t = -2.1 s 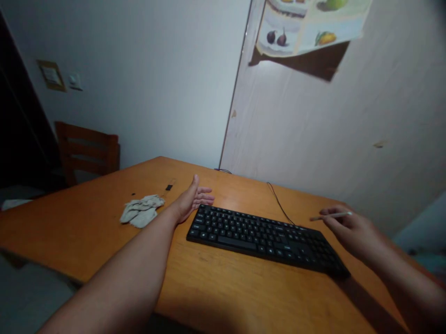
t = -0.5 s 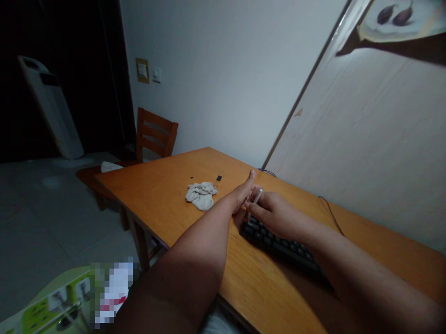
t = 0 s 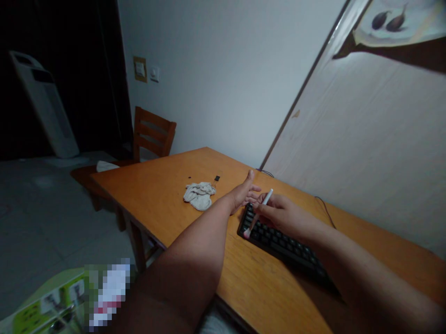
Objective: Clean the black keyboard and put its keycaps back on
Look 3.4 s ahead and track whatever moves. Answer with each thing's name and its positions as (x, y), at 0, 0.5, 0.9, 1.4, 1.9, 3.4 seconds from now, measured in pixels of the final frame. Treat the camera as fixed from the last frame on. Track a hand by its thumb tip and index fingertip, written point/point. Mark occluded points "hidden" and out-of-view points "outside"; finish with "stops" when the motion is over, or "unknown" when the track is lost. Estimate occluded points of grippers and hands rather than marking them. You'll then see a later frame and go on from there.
small white-handled cleaning brush: (259, 212) (265, 211) (278, 222) (296, 215) (273, 213) (268, 199)
right hand: (251, 205)/(256, 214) (258, 207)/(263, 216) (272, 221)/(275, 226) (287, 212)/(291, 218) (265, 211)/(269, 217) (265, 201)/(262, 201)

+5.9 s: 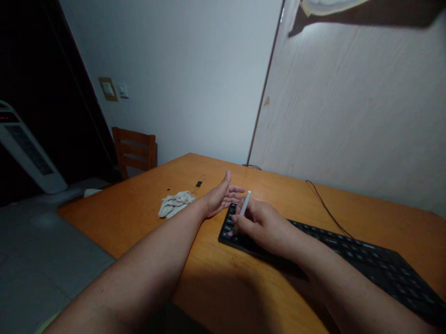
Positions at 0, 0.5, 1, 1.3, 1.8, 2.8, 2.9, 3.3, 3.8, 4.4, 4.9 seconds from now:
small white-handled cleaning brush: (242, 212) (258, 198) (259, 214) (272, 220) (276, 201) (274, 196) (278, 196) (280, 194) (284, 197) (280, 201) (272, 190)
right hand: (236, 219)/(239, 221) (248, 199)/(249, 202) (252, 221)/(255, 229) (265, 223)/(268, 228) (265, 201)/(268, 206) (258, 199)/(259, 201) (256, 201)/(258, 206) (260, 199)/(262, 208) (261, 204)/(263, 210) (259, 208)/(261, 214) (256, 198)/(259, 202)

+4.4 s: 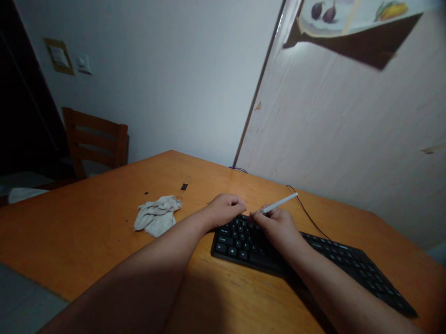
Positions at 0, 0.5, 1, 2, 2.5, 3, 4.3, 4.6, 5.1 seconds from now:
small white-handled cleaning brush: (272, 207) (267, 197) (267, 206) (267, 205) (263, 206) (265, 205) (260, 207) (259, 208) (262, 205)
left hand: (245, 209)/(245, 215) (251, 213)/(247, 218) (244, 210)/(241, 216) (239, 197)/(239, 207) (234, 193)/(237, 197) (233, 192)/(236, 197) (231, 188)/(235, 196) stops
right hand: (252, 214)/(253, 221) (251, 205)/(253, 209) (252, 212)/(254, 214) (252, 210)/(254, 213) (251, 211)/(253, 214) (251, 211)/(253, 214) (245, 213)/(247, 216) stops

